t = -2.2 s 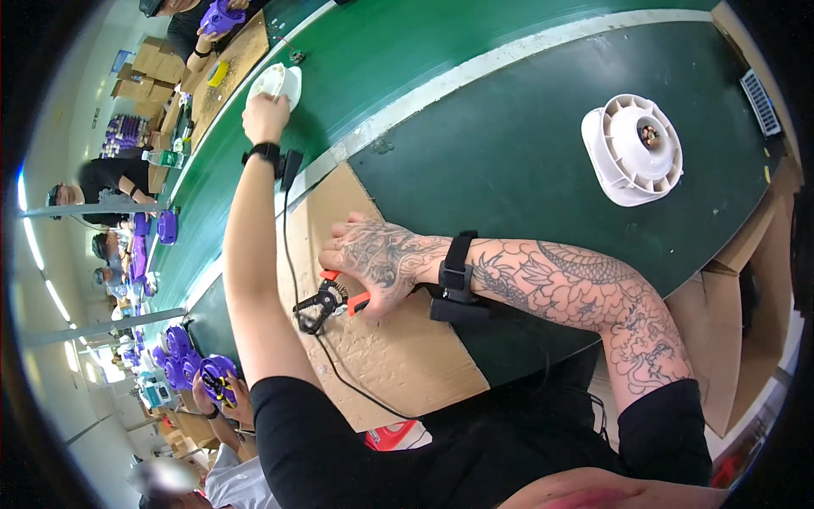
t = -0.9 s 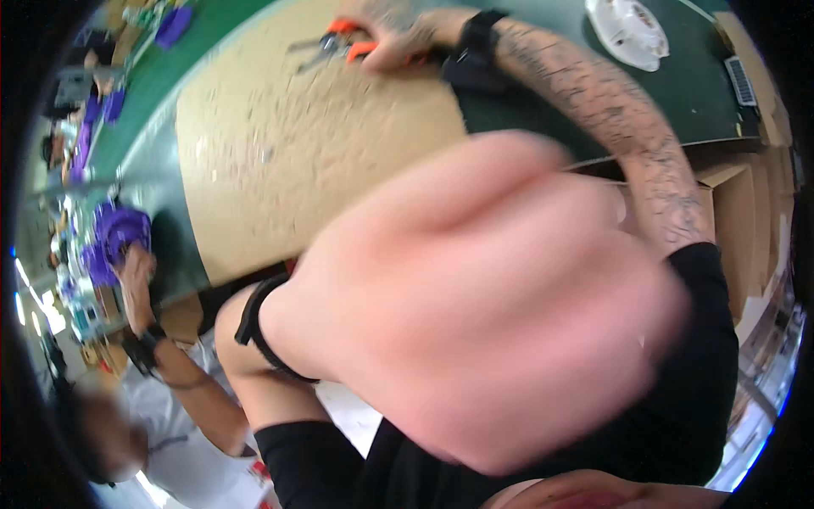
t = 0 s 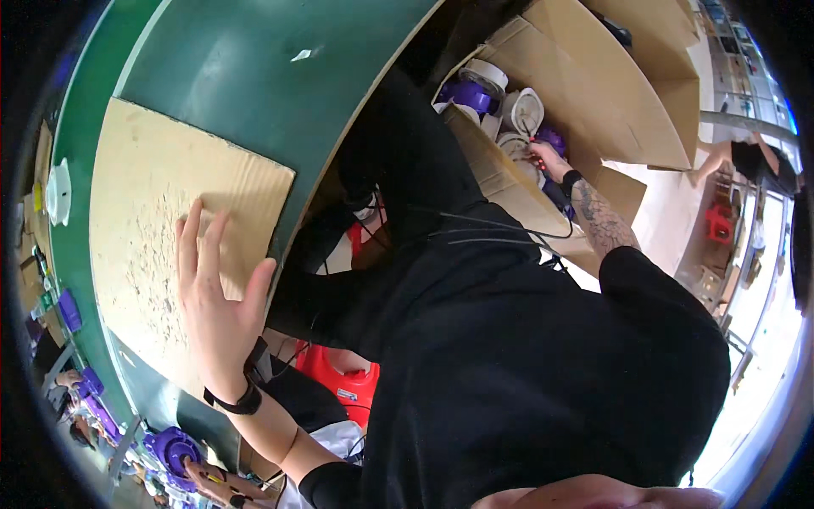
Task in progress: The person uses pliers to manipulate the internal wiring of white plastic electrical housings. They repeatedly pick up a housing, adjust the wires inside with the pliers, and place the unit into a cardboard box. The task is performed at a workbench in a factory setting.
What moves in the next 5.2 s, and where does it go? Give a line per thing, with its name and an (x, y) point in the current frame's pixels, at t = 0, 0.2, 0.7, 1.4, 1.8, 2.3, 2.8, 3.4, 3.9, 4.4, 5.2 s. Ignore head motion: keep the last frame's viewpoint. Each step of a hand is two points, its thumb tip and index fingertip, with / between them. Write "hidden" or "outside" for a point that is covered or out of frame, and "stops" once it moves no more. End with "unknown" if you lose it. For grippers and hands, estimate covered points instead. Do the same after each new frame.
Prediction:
orange-handled pliers: (534, 148) (510, 131) (504, 127) (548, 123) (597, 92) outside (71, 163) (92, 165) (91, 222) (86, 233) (87, 241)
white round plastic housing: (523, 112) (523, 112) (523, 112) (521, 115) (545, 94) (284, 42) (92, 268) (113, 251) (110, 260) (107, 271) (103, 275)
left hand: (250, 260)/(219, 210) (228, 233)/(208, 189) (176, 200)/(176, 185) (153, 206)/(162, 202) (156, 199)/(164, 197) (148, 177)/(182, 137) (81, 288)/(88, 264) (95, 280)/(105, 266) (94, 284)/(99, 271) (90, 288)/(95, 273) (89, 288)/(91, 279)
right hand: (530, 144)/(528, 150) (500, 118)/(497, 127) (496, 113)/(489, 110) (542, 117)/(535, 113) (597, 93)/(577, 79) outside (64, 175)/(75, 184) (94, 184)/(113, 185) (106, 194)/(61, 206) (102, 206)/(57, 205) (108, 206)/(61, 208)

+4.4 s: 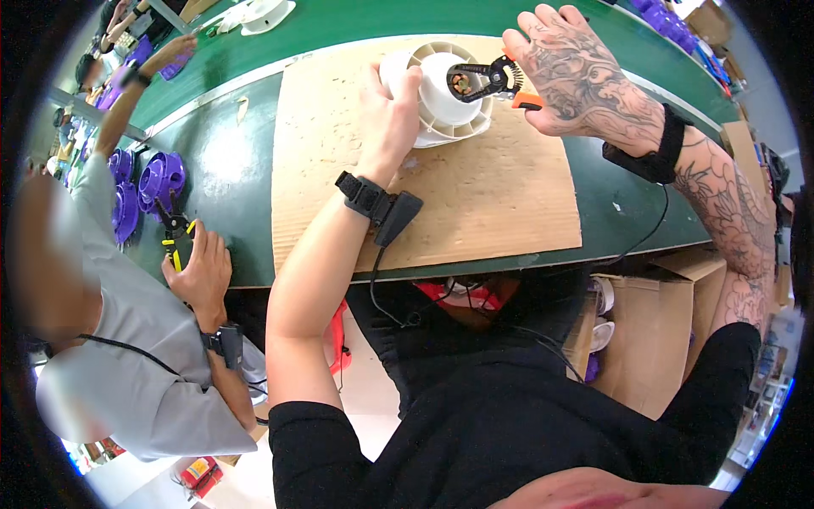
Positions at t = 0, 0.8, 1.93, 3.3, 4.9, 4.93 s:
orange-handled pliers: (504, 80) (499, 82) (523, 124) (503, 129) (554, 125) (548, 118)
white round plastic housing: (440, 93) (439, 89) (437, 56) (421, 58) (388, 52) (400, 59)
left hand: (416, 69)/(402, 68) (418, 68)/(402, 64) (441, 90)/(390, 48) (431, 70)/(383, 32) (332, 33)/(331, 28) (353, 35)/(354, 29)
right hand: (537, 106)/(539, 56) (550, 119)/(538, 61) (526, 150)/(529, 158) (519, 137)/(497, 155) (561, 160)/(564, 115) (562, 152)/(565, 99)

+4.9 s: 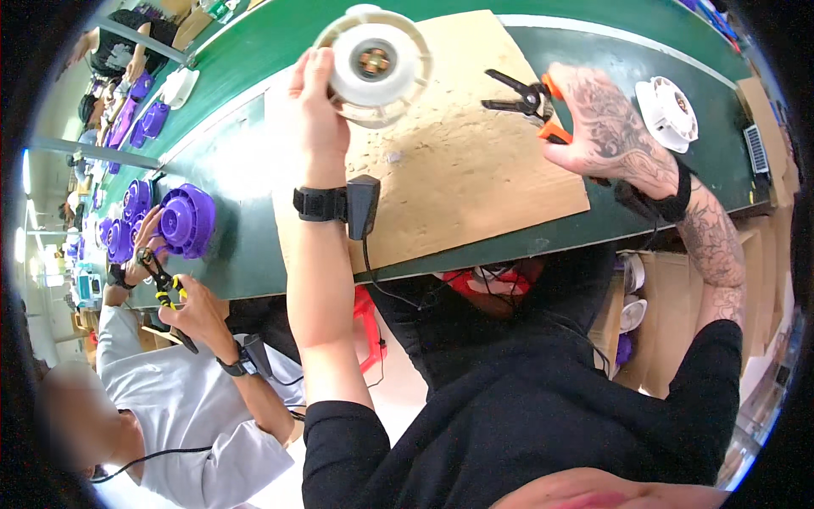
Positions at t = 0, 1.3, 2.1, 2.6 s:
orange-handled pliers: (537, 102) (509, 77) (512, 104) (506, 97)
white round plastic housing: (373, 66) (445, 83) (428, 69) (430, 64)
left hand: (319, 54)/(322, 45) (429, 53)/(393, 46) (443, 70)/(405, 34) (454, 70)/(398, 28)
right hand: (557, 137)/(553, 78) (539, 108)/(545, 76) (518, 138)/(519, 124) (515, 124)/(527, 107)

